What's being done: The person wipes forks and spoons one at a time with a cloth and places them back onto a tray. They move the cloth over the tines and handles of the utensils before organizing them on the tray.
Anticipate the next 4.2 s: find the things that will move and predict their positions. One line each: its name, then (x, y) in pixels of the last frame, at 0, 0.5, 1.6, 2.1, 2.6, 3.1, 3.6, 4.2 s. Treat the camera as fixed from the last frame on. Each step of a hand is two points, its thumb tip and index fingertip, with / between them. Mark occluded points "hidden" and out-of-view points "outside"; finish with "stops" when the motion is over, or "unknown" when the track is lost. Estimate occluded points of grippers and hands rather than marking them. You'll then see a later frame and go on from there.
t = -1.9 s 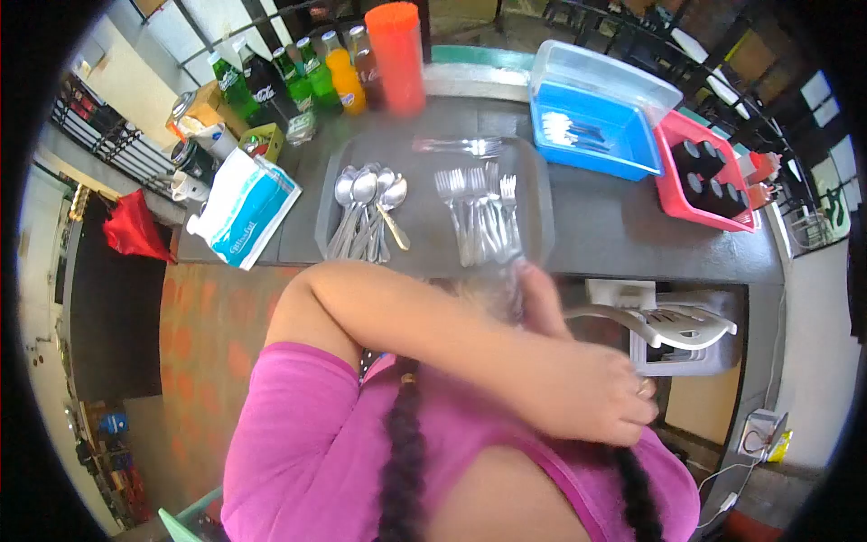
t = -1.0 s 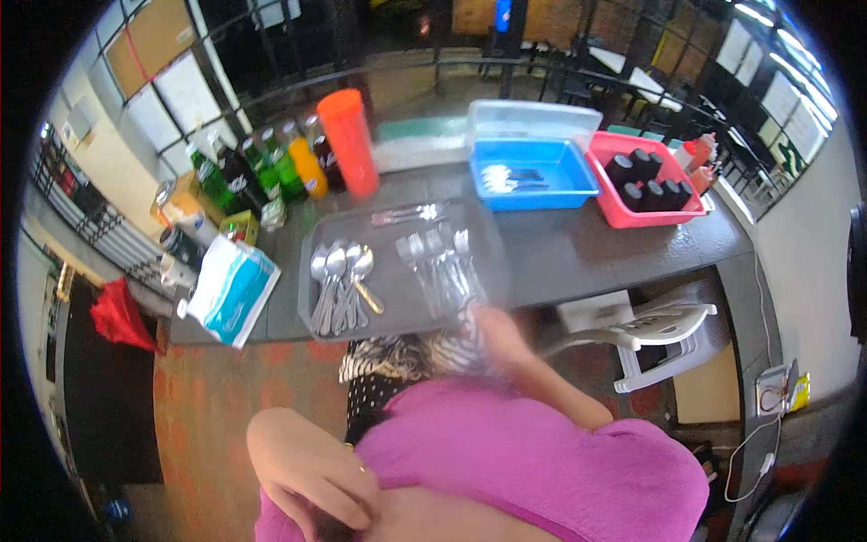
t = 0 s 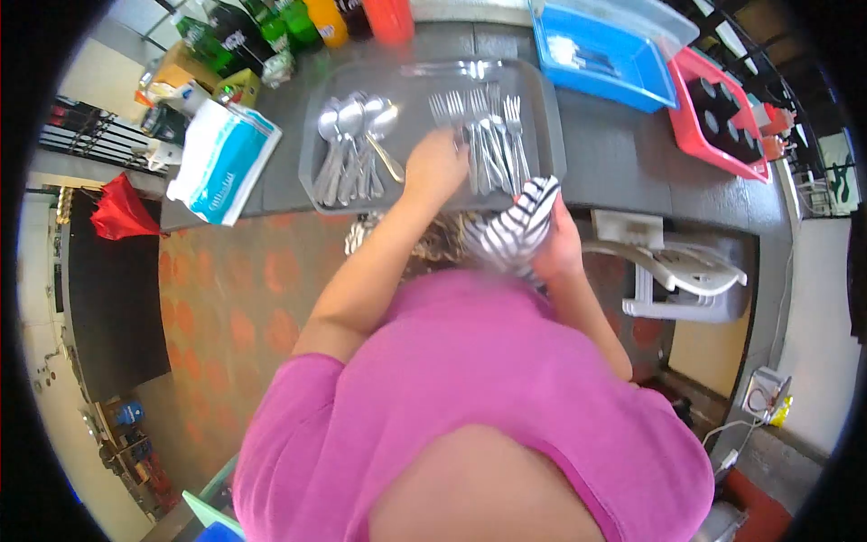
black and white striped cloth: (512, 233) (509, 230) (487, 223) (485, 231) (515, 216) (482, 213) (478, 217) (510, 212)
silver fork: (448, 133) (437, 132) (476, 223) (472, 226) (411, 176) (472, 208) (479, 187) (531, 187)
left hand: (463, 143)/(452, 135) (463, 138)/(449, 142) (458, 237)/(459, 228) (449, 244)/(451, 240) (399, 205)/(406, 206) (462, 222)/(463, 220) (465, 210)/(459, 210) (456, 299)/(456, 288)
right hand: (560, 190)/(530, 181) (555, 186)/(526, 175) (515, 171)/(491, 183) (529, 168)/(517, 205) (573, 156)/(547, 162) (492, 180)/(486, 166) (488, 185)/(473, 185) (553, 163)/(538, 161)

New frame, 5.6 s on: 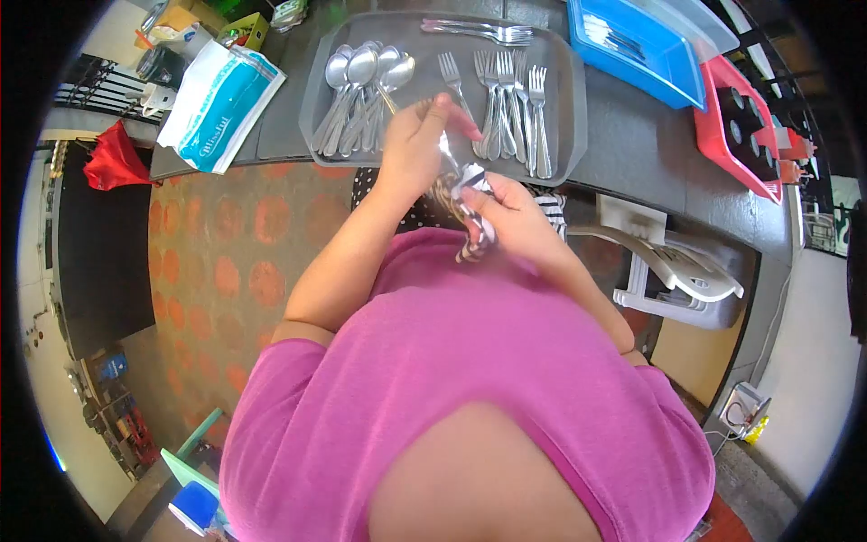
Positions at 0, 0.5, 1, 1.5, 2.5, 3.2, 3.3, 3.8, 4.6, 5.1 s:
black and white striped cloth: (470, 210) (474, 196) (484, 193) (526, 200) (525, 196) (522, 201) (520, 201) (539, 181) (522, 162) (520, 158)
silver fork: (448, 156) (456, 136) (435, 68) (489, 27) stops
silver fork: (458, 92) (458, 92) (458, 92) (458, 92) (458, 92) (458, 92) (472, 100) (476, 88) (510, 173) (501, 175)
left hand: (445, 91)/(471, 123) (464, 150)/(488, 155) (434, 58)/(457, 74) (471, 26)/(470, 24) (455, 60)/(448, 44) (447, 42)/(441, 39) (455, 45)/(450, 43) (464, 36)/(458, 40) (510, 193)/(493, 203) (503, 196)/(484, 214)
right hand: (465, 188)/(468, 205) (464, 177)/(456, 183) (481, 173)/(476, 173) (555, 172)/(532, 170) (564, 165)/(535, 161) (567, 171)/(531, 164) (568, 167)/(530, 161) (591, 160)/(557, 135) (558, 126)/(542, 121) (508, 147)/(525, 106)

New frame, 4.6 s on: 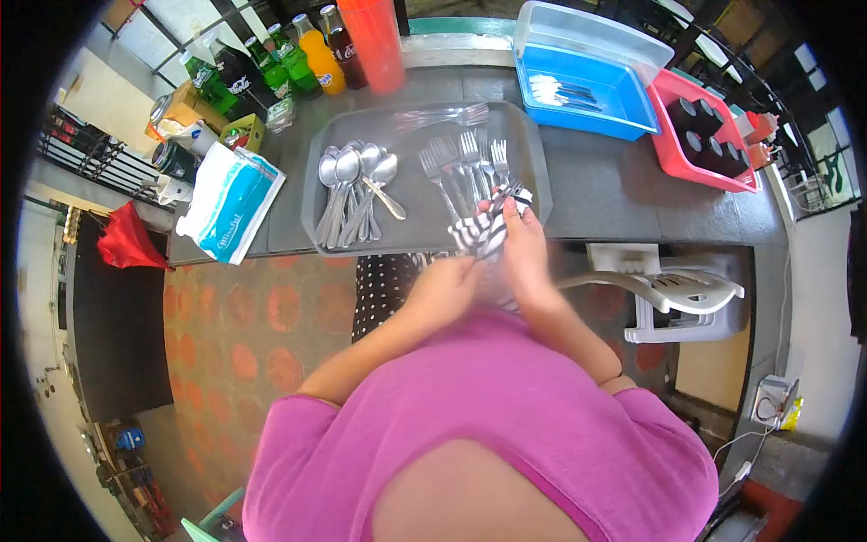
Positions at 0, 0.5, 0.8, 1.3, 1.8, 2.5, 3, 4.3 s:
black and white striped cloth: (488, 233) (480, 231) (489, 271) (498, 256) (507, 243) (477, 246) (459, 269) (445, 270)
silver fork: (481, 244) (473, 247) (466, 256) (469, 246) (463, 239) (475, 212) (437, 228) (418, 230)
left hand: (481, 261)/(471, 273) (475, 265)/(464, 283) (459, 273)/(446, 281) (460, 272)/(446, 285) (454, 261)/(451, 291) (461, 258)/(444, 260) (440, 189)/(465, 206) (424, 193)/(452, 213)
right hand: (512, 195)/(499, 194) (469, 225)/(477, 187) (470, 238)/(492, 227) (486, 203)/(507, 212) (553, 172)/(523, 185) (477, 213)/(463, 229) (446, 236)/(447, 262) (430, 244)/(427, 264)

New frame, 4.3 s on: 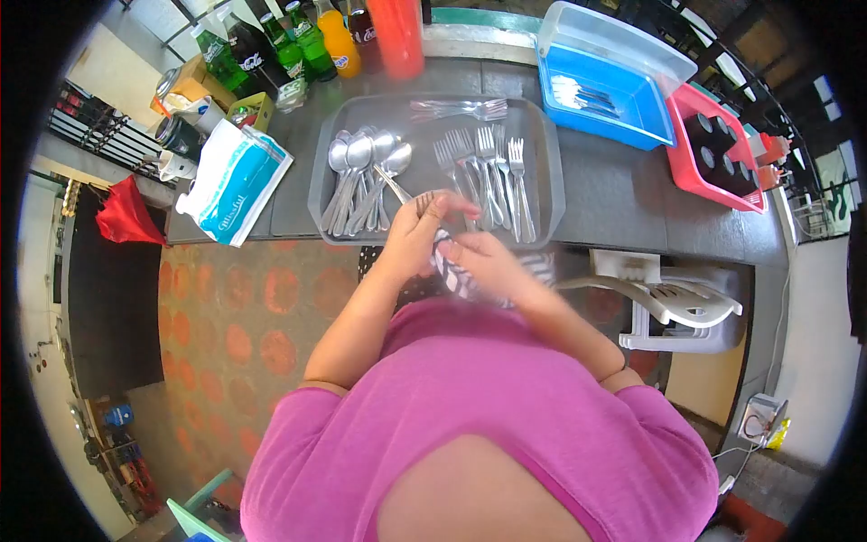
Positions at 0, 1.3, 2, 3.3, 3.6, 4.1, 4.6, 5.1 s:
black and white striped cloth: (458, 268) (511, 264) (530, 267) (486, 225) (486, 234) (504, 215) (506, 220) (507, 227)
silver fork: (436, 228) (449, 102) (473, 104) (462, 110) stops
silver fork: (452, 176) (452, 176) (452, 176) (469, 179) (478, 192) (493, 233) (498, 236) (499, 241)
left hand: (445, 190)/(470, 211) (436, 103)/(440, 95) (451, 97)/(452, 89) (462, 182)/(460, 180) (475, 188)/(474, 185) (498, 245)/(489, 254) (498, 256)/(488, 271) (495, 262)/(483, 275)
right hand: (444, 241)/(439, 261) (527, 232)/(514, 246) (554, 238)/(539, 252) (498, 197)/(499, 171) (490, 219)/(475, 206) (508, 194)/(504, 180) (519, 192)/(511, 186) (516, 196)/(509, 185)

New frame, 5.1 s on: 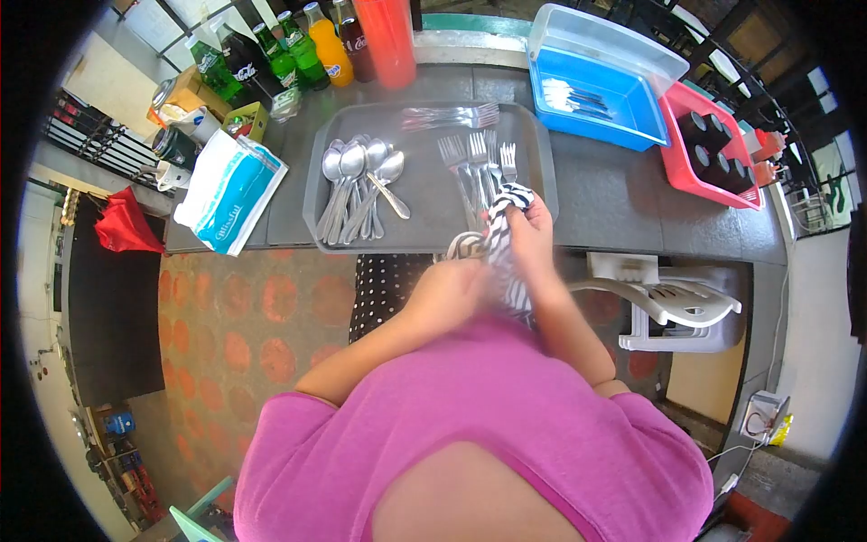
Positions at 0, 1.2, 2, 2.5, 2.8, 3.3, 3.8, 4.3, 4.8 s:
black and white striped cloth: (499, 233) (468, 249) (461, 266) (462, 247) (457, 258) (458, 257) (457, 266) (492, 263) (499, 266)
silver fork: (490, 247) (452, 219) (428, 210) (450, 216) (435, 208) (425, 200) (380, 107) (459, 112) (451, 116)
left hand: (487, 268)/(475, 281) (439, 198)/(446, 210) (405, 151)/(438, 174) (451, 175)/(482, 195) (419, 157)/(456, 175) (402, 155)/(440, 160) (388, 103)/(402, 114) (443, 109)/(449, 102) (456, 145)/(445, 145)
right hand: (507, 201)/(500, 191) (469, 234)/(454, 240) (457, 258)/(449, 273) (459, 229)/(449, 243) (453, 248)/(448, 260) (452, 251)/(448, 261) (453, 259)/(451, 260) (498, 253)/(491, 256) (509, 255)/(496, 252)

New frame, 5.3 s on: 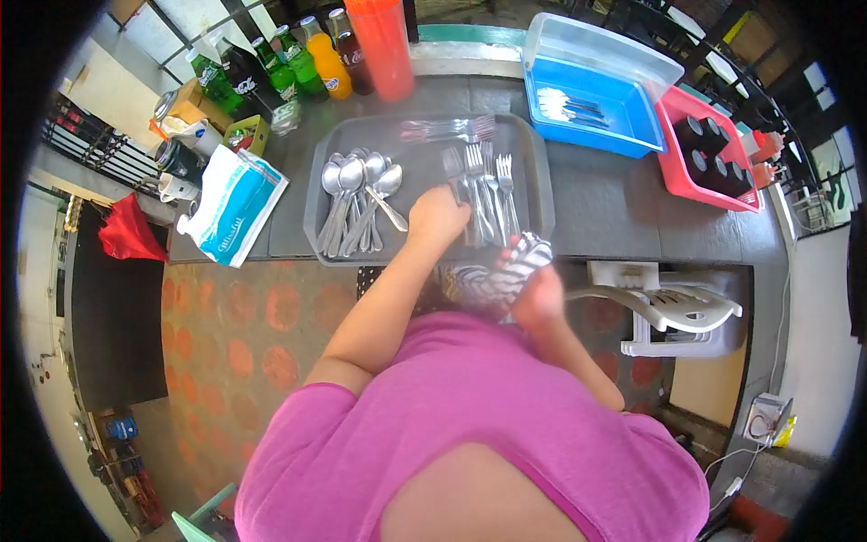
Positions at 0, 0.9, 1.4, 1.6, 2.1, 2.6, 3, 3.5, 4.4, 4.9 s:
black and white striped cloth: (504, 275) (481, 249) (495, 277) (508, 265) (475, 248) (490, 257) (498, 259) (487, 263) (479, 267) (453, 277)
silver fork: (458, 190) (457, 267) (462, 291) (446, 281) (456, 262) (457, 271) (455, 265) (455, 274) (446, 264) (433, 257)
left hand: (462, 199)/(450, 203) (457, 264)/(454, 266) (457, 293)/(453, 296) (446, 285)/(446, 299) (458, 260)/(463, 268) (456, 275)/(456, 280) (452, 270)/(455, 279) (456, 272)/(456, 280) (434, 249)/(431, 243) (428, 211)/(451, 228)
right hand: (535, 250)/(515, 237) (487, 226)/(472, 210) (516, 247)/(492, 245) (565, 209)/(540, 188) (474, 232)/(462, 210) (483, 226)/(470, 224) (512, 218)/(484, 204) (488, 231)/(466, 225) (473, 238)/(458, 242) (445, 273)/(435, 285)

